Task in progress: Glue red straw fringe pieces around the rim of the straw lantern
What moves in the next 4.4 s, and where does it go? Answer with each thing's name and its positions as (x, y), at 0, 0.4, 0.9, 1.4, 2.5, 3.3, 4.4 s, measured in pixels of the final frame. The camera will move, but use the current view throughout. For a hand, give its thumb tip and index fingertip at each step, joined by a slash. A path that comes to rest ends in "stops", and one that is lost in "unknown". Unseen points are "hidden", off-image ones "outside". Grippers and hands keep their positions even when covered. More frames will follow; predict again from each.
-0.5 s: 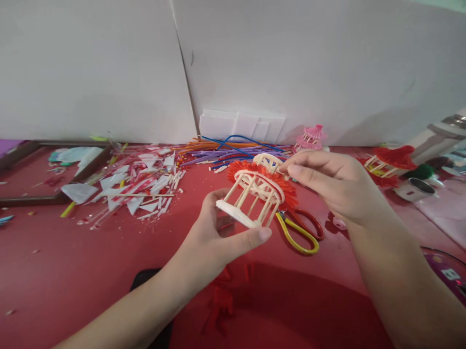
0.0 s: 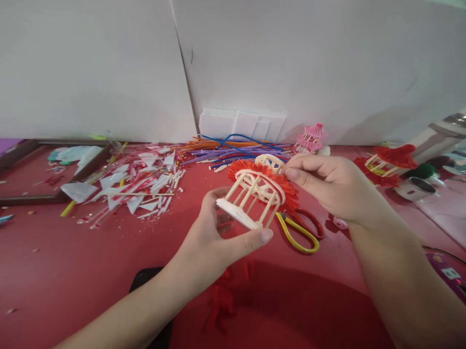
left hand: (271, 227)/(238, 195) (276, 230)/(241, 196) (257, 235)/(233, 188) (248, 228)/(240, 188) (247, 226)/(248, 191) (245, 236)/(265, 208) (250, 232)/(268, 204)
right hand: (285, 171)/(282, 182) (284, 171)/(285, 183) (287, 168)/(280, 171) (280, 173)/(280, 177) (280, 178)/(279, 187) (288, 182)/(286, 181) (281, 178)/(283, 189)

